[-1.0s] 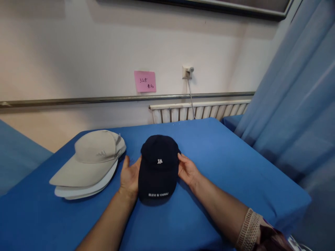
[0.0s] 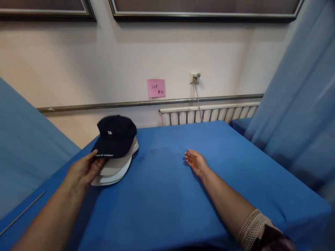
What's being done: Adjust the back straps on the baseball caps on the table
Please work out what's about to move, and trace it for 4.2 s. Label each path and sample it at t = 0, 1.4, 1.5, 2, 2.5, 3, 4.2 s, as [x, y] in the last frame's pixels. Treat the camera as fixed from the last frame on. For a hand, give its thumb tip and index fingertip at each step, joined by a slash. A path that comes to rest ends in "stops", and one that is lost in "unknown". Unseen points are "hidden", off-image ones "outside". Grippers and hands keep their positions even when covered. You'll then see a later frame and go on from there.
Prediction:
navy baseball cap: [115, 137] [110, 147] stops
left hand: [99, 152]/[99, 150] [174, 166]/[175, 167] [174, 169]/[175, 169] [173, 171]/[175, 172] [171, 168]/[173, 169] [171, 166]/[166, 171] [143, 122]/[149, 139]
right hand: [189, 152]/[188, 150] [177, 164]/[178, 160] [177, 165]/[177, 163] [177, 167]/[175, 165] [172, 168]/[169, 167] [175, 164]/[176, 161] [203, 118]/[197, 132]

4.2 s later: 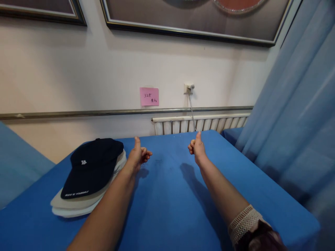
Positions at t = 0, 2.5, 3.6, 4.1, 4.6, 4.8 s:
navy baseball cap: [94, 166] hidden [162, 171] [174, 172] [172, 166] [168, 161]
right hand: [200, 132]/[194, 147] [174, 180]/[172, 183] [194, 156]/[185, 160] [186, 160]/[186, 158] [182, 165]/[181, 162] [181, 169]/[179, 164]

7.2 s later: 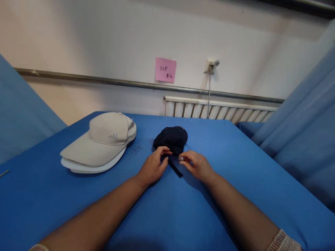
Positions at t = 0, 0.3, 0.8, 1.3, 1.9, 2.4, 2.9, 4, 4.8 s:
left hand: [167, 158]/[170, 152] [161, 156]/[166, 156] [172, 166]/[172, 169] [173, 162]/[169, 165] [174, 162]/[172, 163] [174, 163]/[171, 165] [174, 165]/[171, 167] [176, 166]/[174, 169] [178, 171]/[179, 164]
right hand: [182, 162]/[178, 159] [184, 158]/[182, 154] [182, 159]/[181, 155] [179, 168]/[179, 163] [181, 164]/[182, 159] [181, 164]/[182, 159] [180, 165]/[181, 159] [176, 169]/[177, 163] [178, 164]/[180, 161]

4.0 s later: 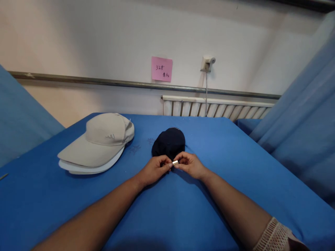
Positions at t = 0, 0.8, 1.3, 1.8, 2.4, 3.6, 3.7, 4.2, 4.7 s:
left hand: [174, 164]/[172, 168] [176, 170]/[177, 163] [176, 168]/[174, 166] [173, 166]/[172, 165] [170, 160]/[170, 157] [171, 162]/[175, 158] [172, 162]/[174, 159] [172, 163]/[173, 159] [161, 152]/[161, 150]
right hand: [174, 167]/[175, 162] [176, 162]/[178, 160] [175, 161]/[177, 162] [179, 157]/[181, 158] [185, 150]/[186, 153] [174, 163]/[174, 160] [174, 162]/[175, 160] [173, 161]/[176, 162] [177, 157]/[178, 159]

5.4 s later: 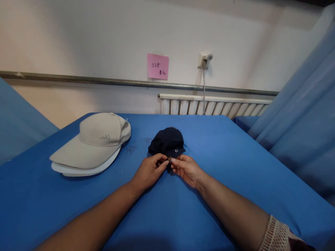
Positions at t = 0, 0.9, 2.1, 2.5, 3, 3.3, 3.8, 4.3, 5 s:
left hand: [169, 162]/[170, 163] [168, 160]/[165, 157] [170, 159]/[161, 153] [170, 159]/[162, 152] [169, 158]/[161, 151] [166, 157]/[159, 149] [162, 156]/[157, 148] [156, 152]/[151, 146] [159, 153]/[163, 150]
right hand: [172, 160]/[174, 161] [172, 158]/[174, 160] [170, 161]/[171, 161] [172, 157]/[172, 161] [172, 158]/[174, 161] [177, 154]/[179, 155] [172, 160]/[175, 152] [169, 160]/[167, 161] [169, 153]/[170, 151]

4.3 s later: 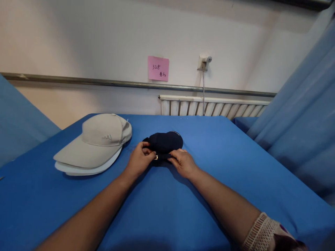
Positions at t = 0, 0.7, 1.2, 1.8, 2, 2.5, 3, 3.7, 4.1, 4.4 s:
left hand: [157, 152]/[151, 147] [159, 153]/[163, 150] [166, 163]/[166, 153] [165, 159]/[164, 160] [167, 163]/[167, 158] [166, 162]/[167, 158] [167, 162]/[167, 158] [165, 160]/[166, 161] [166, 163]/[172, 163] [168, 164]/[172, 160]
right hand: [169, 159]/[167, 161] [169, 153]/[170, 151] [171, 161]/[170, 155] [169, 161]/[171, 163] [169, 160]/[171, 163] [167, 163]/[170, 163] [168, 161]/[170, 163] [169, 158]/[175, 158] [172, 155]/[175, 161] [173, 155]/[179, 160]

